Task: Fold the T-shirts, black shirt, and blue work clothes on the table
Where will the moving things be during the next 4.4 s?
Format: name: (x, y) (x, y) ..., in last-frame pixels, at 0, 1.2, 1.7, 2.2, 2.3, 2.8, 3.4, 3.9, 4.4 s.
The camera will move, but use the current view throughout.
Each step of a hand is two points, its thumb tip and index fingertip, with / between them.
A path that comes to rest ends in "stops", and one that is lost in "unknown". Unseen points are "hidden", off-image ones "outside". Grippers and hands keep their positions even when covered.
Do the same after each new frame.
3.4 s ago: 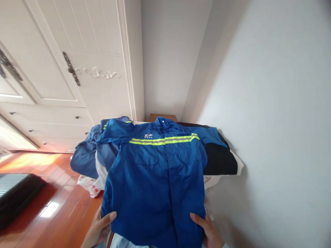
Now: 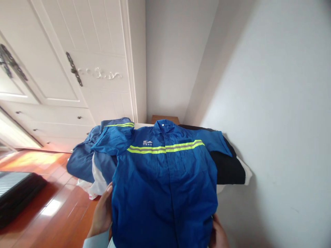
bright blue work shirt with reflective stripe: (165, 180) (166, 170) (165, 169) (165, 171) (166, 162) (161, 162) (160, 166) stops
left hand: (111, 185)/(115, 185) (148, 132)/(147, 128) (124, 131)/(121, 126) unknown
right hand: (192, 222)/(188, 208) (206, 160)/(197, 154) (191, 131)/(188, 127) (194, 130)/(193, 133) (197, 129)/(196, 131) (205, 130)/(206, 130) (219, 145)/(223, 146) (218, 139)/(219, 141) (187, 163)/(180, 150)

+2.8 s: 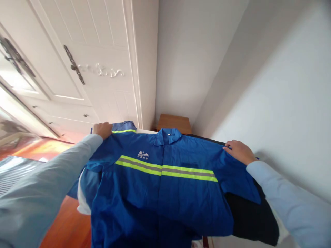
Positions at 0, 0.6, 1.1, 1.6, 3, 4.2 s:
bright blue work shirt with reflective stripe: (161, 187) (161, 185) (162, 188) (161, 189) (162, 189) (160, 198)
left hand: (113, 131)/(111, 131) (174, 162)/(172, 151) (174, 161)/(171, 151) (172, 162)/(172, 151) (169, 161)/(171, 150) (91, 158)/(80, 161)
right hand: (223, 148)/(224, 149) (241, 173)/(246, 174) (243, 171)/(243, 174) (194, 200)/(187, 181) (192, 166)/(192, 152) (190, 167)/(190, 156)

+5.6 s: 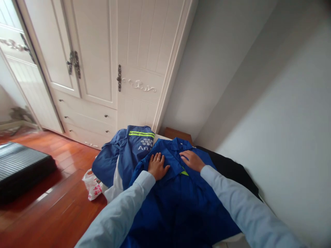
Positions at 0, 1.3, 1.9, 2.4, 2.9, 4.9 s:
bright blue work shirt with reflective stripe: (178, 192) (181, 199) (179, 196) (179, 196) (178, 198) (179, 209)
left hand: (169, 165)/(165, 155) (166, 188)/(162, 175) (121, 193)/(115, 190) (135, 213)/(126, 204) (131, 218)/(128, 213) outside
right hand: (181, 157)/(178, 155) (152, 149)/(155, 142) (196, 222)/(190, 217) outside outside outside

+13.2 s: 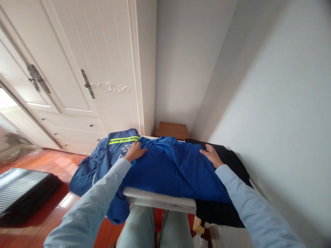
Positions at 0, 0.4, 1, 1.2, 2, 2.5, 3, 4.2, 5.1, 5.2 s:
bright blue work shirt with reflective stripe: (172, 169) (171, 169) (170, 168) (166, 168) (166, 166) (167, 166) (166, 167) (160, 166) stops
left hand: (146, 149)/(142, 146) (134, 147)/(133, 145) (138, 142)/(135, 140) (136, 144)/(135, 141) (136, 144)/(132, 142) (159, 177)/(155, 167) (159, 177)/(155, 167) (159, 178)/(155, 167) (159, 181)/(155, 169) (158, 181)/(155, 169)
right hand: (200, 150)/(205, 145) (203, 154)/(204, 150) (193, 148)/(196, 142) (197, 147)/(197, 146) (205, 158)/(210, 152) (218, 188)/(219, 180) (220, 184)/(223, 173) (224, 182)/(222, 176) (174, 155)/(177, 149) (173, 155)/(177, 149)

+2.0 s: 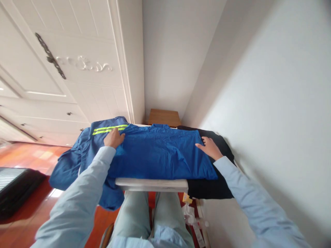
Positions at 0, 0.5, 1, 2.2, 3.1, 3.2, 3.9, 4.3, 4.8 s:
bright blue work shirt with reflective stripe: (159, 154) (160, 154) (159, 155) (152, 155) stops
left hand: (125, 133)/(121, 131) (153, 165)/(148, 155) (152, 165)/(147, 156) (152, 166)/(147, 156) (152, 169)/(148, 158) (152, 169)/(148, 158) (149, 168)/(150, 162) stops
right hand: (196, 144)/(201, 138) (208, 170)/(209, 163) (209, 166)/(213, 157) (214, 165)/(212, 160) (166, 143)/(169, 136) (166, 143)/(169, 136) (164, 142)/(167, 135) (165, 142)/(167, 136) (161, 131)/(160, 127)

